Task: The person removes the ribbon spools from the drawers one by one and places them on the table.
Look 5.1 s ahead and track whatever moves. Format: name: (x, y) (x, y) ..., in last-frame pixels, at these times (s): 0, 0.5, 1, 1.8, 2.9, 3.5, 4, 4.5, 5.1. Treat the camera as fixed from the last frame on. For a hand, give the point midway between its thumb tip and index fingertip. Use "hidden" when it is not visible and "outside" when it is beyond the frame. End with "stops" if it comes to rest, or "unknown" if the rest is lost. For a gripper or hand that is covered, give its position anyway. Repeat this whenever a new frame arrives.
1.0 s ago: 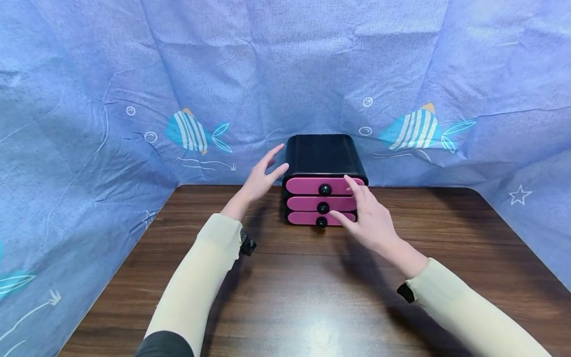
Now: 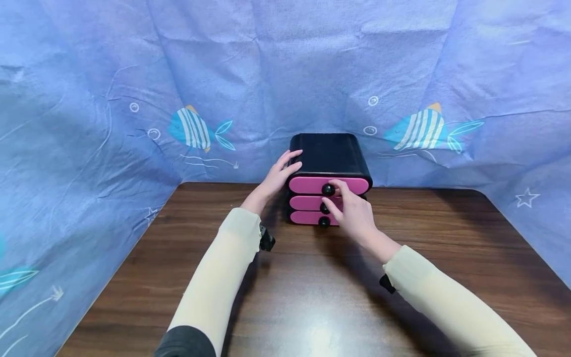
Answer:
pink top drawer with black knob: (328, 185) (328, 185) (330, 192) (332, 213) (330, 219) stops
white spool of pale yellow ribbon: hidden hidden (343, 181) (347, 202) (347, 208) stops
white spool of hot pink ribbon: hidden hidden (311, 180) (313, 193) (313, 197) stops
right hand: (326, 191) (328, 191) (328, 201) (330, 234) (349, 234) (351, 202) (345, 208) (344, 210) (342, 212)

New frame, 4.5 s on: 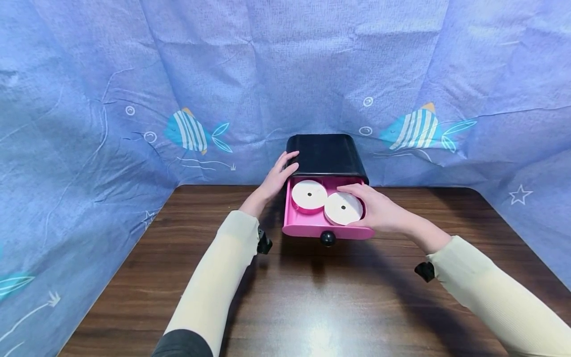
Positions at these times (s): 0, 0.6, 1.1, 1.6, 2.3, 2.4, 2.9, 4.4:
white spool of pale yellow ribbon: (344, 208) (343, 209) (344, 208) (347, 205) (352, 198) (355, 196) (379, 194) (394, 205)
right hand: (341, 210) (339, 211) (340, 211) (344, 207) (349, 200) (353, 198) (378, 196) (393, 206)

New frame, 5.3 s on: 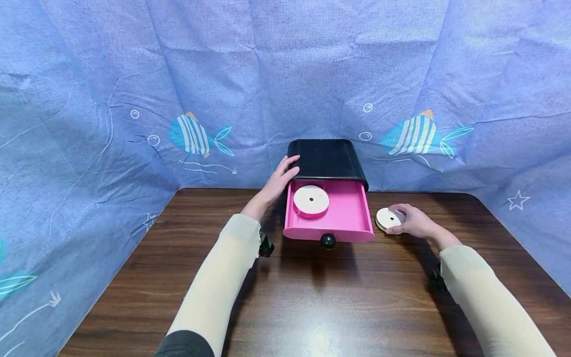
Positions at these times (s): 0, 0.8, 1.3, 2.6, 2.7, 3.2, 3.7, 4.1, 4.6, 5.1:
right hand: (390, 222) (389, 223) (400, 211) (362, 203) (358, 203) (333, 204) (322, 204) (316, 205) (311, 207) (309, 207)

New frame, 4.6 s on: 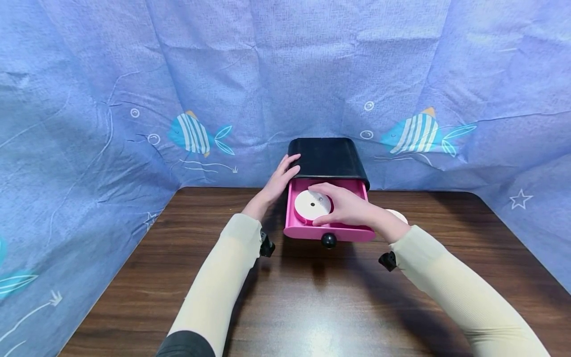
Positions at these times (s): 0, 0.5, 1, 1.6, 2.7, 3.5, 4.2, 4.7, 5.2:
white spool of hot pink ribbon: (312, 206) (313, 207) (314, 205) (326, 198) (387, 192) (417, 199) (430, 207) (432, 214) (429, 216)
right hand: (312, 206) (310, 206) (311, 205) (324, 198) (386, 193) (419, 199) (432, 207) (433, 214) (430, 216)

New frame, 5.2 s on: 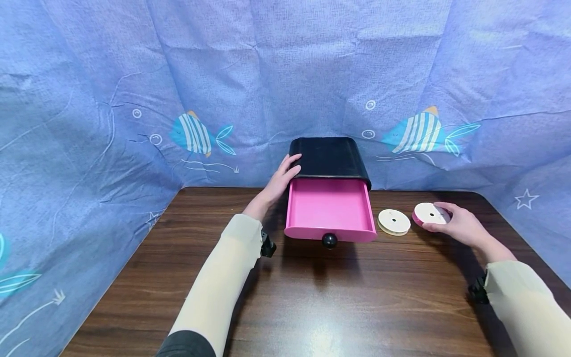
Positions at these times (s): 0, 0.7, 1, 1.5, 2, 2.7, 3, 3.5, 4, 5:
right hand: (433, 216) (429, 223) (430, 224) (423, 216) (406, 219) (349, 247) (335, 250) (332, 247) (331, 245) (332, 229)

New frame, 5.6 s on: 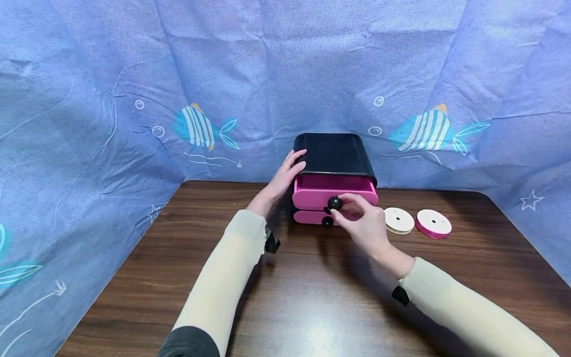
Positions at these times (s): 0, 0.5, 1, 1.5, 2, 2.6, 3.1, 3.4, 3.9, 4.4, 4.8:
pink middle drawer with black knob: (325, 209) (325, 209) (325, 209) (325, 209) (325, 209) (325, 209) (325, 209) (331, 203) (331, 205) (332, 211) (333, 218)
right hand: (336, 206) (335, 197) (334, 191) (335, 193) (336, 210) (331, 209) (330, 209) (330, 208) (331, 211) (332, 219) (332, 232)

